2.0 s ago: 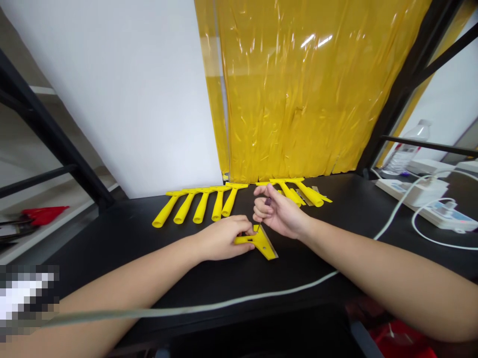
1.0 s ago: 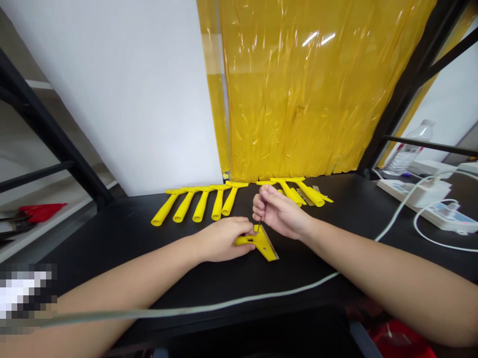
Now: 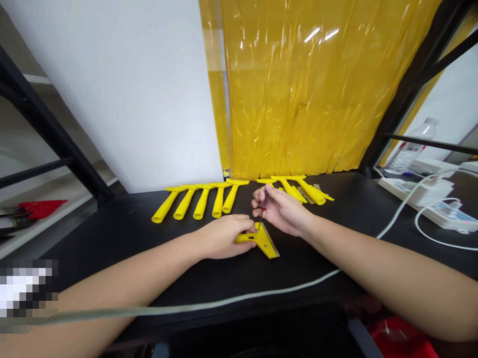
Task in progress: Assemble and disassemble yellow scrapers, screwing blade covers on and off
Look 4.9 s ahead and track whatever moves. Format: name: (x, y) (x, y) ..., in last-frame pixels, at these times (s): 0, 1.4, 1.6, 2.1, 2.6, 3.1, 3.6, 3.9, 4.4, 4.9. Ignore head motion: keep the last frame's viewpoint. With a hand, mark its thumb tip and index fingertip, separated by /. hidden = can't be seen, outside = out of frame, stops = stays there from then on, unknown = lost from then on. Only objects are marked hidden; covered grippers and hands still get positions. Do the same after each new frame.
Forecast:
small red-handled screwdriver: (264, 206) (264, 221) (266, 216) (271, 213) (268, 216) (266, 214) (271, 215) (264, 215) (265, 215) (276, 215)
right hand: (264, 185)/(265, 198) (263, 210)/(267, 208) (263, 202)/(255, 209) (267, 184)/(263, 200) (263, 191)/(265, 200) (264, 190)/(266, 203) (264, 192)/(266, 209) (264, 194)/(267, 205) (263, 194)/(264, 205) (268, 181)/(271, 209)

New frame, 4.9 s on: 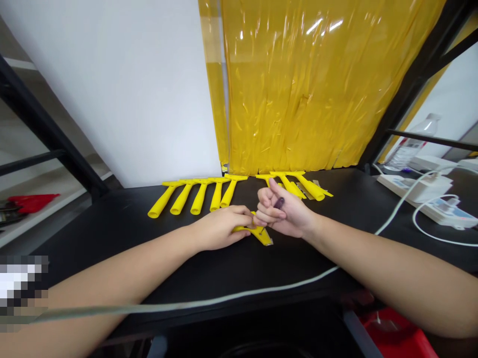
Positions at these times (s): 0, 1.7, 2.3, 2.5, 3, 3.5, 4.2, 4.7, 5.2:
small red-handled screwdriver: (274, 210) hidden (290, 224) stops
yellow T-shaped scraper: (245, 228) (245, 229) (245, 230) (246, 229) (249, 221) (253, 216) (240, 196) (245, 200) (245, 200)
yellow blade cover: hidden hidden hidden hidden (259, 234) (259, 234) (259, 234) (258, 233) (259, 218)
metal scraper blade: (270, 238) (265, 229) (265, 229) (266, 230) (270, 240) (270, 240) (270, 240) (268, 235) (268, 220)
left hand: (249, 235)/(257, 232) (247, 233)/(256, 232) (245, 234)/(253, 233) (246, 233)/(252, 230) (248, 224)/(254, 223) (249, 221)/(253, 219) (239, 203)/(241, 197) (241, 207)/(244, 200) (242, 208)/(243, 201)

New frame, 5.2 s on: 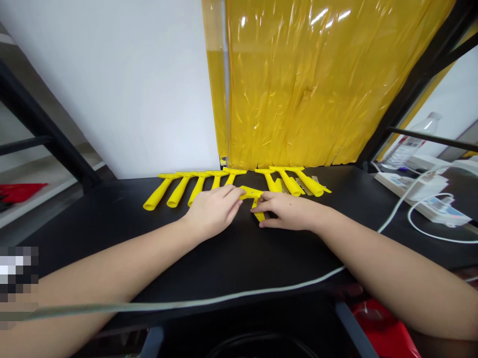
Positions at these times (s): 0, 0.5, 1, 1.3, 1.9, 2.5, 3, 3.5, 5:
yellow T-shaped scraper: (244, 194) (245, 194) (245, 194) (245, 194) (246, 195) (246, 197) (225, 211) (226, 209) (214, 201)
yellow blade cover: (258, 212) (258, 190) stops
metal scraper blade: (267, 215) (268, 209) (269, 204) (269, 205) (267, 197) (265, 189) (267, 193) stops
left hand: (240, 202)/(242, 195) (241, 202)/(242, 195) (240, 202)/(241, 196) (240, 202)/(241, 196) (241, 204)/(242, 197) (242, 205)/(243, 200) (237, 190)/(237, 185) (234, 192)/(234, 183) (218, 184)/(220, 178)
right hand: (261, 225)/(252, 216) (259, 206)/(259, 202) (275, 205)/(272, 203) (272, 205)/(272, 206) (270, 209)/(270, 212) (265, 194)/(266, 195) (274, 187)/(272, 188) (271, 193)/(270, 193) (230, 190)/(234, 188)

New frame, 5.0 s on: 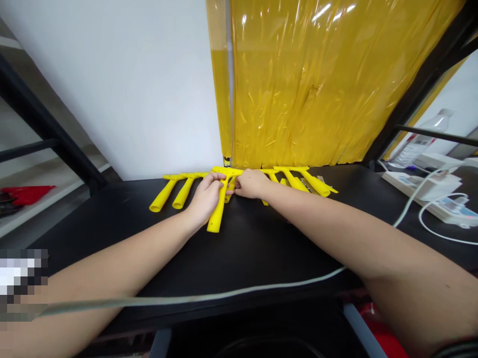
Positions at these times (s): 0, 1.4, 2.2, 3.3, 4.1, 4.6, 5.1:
yellow T-shaped scraper: (220, 202) (255, 193) (261, 189) (269, 183) stops
yellow T-shaped scraper: (238, 184) (238, 184) (238, 184) (238, 184) (238, 184) (232, 195) (247, 191)
left hand: (223, 185)/(225, 178) (250, 188)/(249, 168) (261, 181)/(258, 179) (267, 200)/(265, 192) (267, 199)/(270, 191) (234, 186)/(237, 187) (231, 196)/(231, 190)
right hand: (235, 190)/(239, 189) (279, 192)/(277, 189) (279, 194)/(278, 190) (284, 193)/(280, 188) (284, 197)/(278, 189) (282, 196)/(279, 189) (275, 195)/(270, 188)

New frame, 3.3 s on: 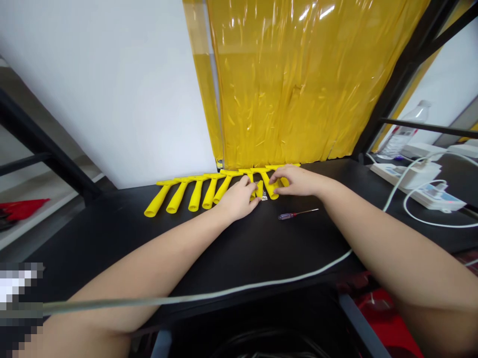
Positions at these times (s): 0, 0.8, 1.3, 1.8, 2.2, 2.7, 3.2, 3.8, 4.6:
small red-handled screwdriver: (295, 214) (295, 214) (295, 214) (295, 214) hidden hidden hidden hidden (285, 217)
yellow T-shaped scraper: (223, 188) (223, 188) (224, 197) (239, 192) (238, 192) (235, 191) (230, 195) (230, 196) (209, 218)
yellow T-shaped scraper: (210, 193) (210, 193) (212, 186) (214, 181) (211, 183) (211, 183) (198, 181) (188, 191) (178, 200)
yellow T-shaped scraper: (196, 195) (196, 195) (196, 195) (196, 195) (196, 195) (190, 188) (182, 182) (177, 183) (164, 204)
yellow T-shaped scraper: (177, 197) (177, 197) (177, 197) (177, 197) (177, 197) (177, 197) (173, 191) (166, 185) (155, 205)
yellow T-shaped scraper: (158, 200) (158, 200) (158, 200) (158, 200) (158, 200) (158, 200) (158, 199) (153, 192) (141, 208)
left hand: (259, 199)/(257, 192) (258, 198)/(262, 190) (226, 188)/(230, 189) (224, 198)/(224, 192) (227, 204)/(227, 193) (225, 203)/(224, 191) (211, 198)/(210, 187) (193, 197)/(189, 184) (219, 217)/(217, 212)
right hand: (275, 192)/(271, 187) (275, 196)/(270, 188) (273, 194)/(270, 188) (265, 194)/(261, 188) (248, 210)/(238, 203) (246, 212)/(233, 203) (245, 218)/(230, 209) (246, 219)/(231, 209) (289, 223)/(284, 215)

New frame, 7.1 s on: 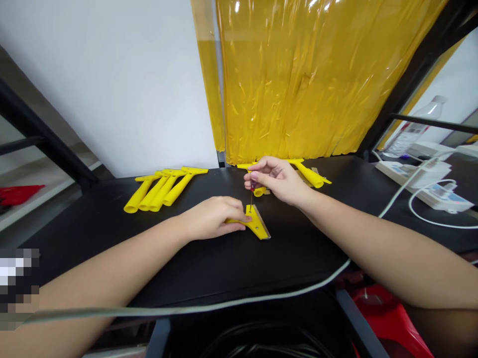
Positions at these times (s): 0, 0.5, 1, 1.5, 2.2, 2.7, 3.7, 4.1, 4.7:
small red-handled screwdriver: (252, 186) (255, 184) (259, 183) (257, 184) (261, 184) (259, 184) (258, 184) (258, 196) (257, 198)
yellow T-shaped scraper: (238, 221) (245, 221) (248, 219) (248, 219) (248, 220) (248, 220) (248, 220) (244, 216) (245, 216)
right hand: (250, 175)/(253, 173) (252, 162)/(254, 173) (255, 159)/(256, 172) (256, 157)/(258, 172) (257, 156)/(251, 168) (254, 162)/(252, 177) (258, 160)/(260, 172) (259, 171)/(267, 177) (254, 184)/(263, 185)

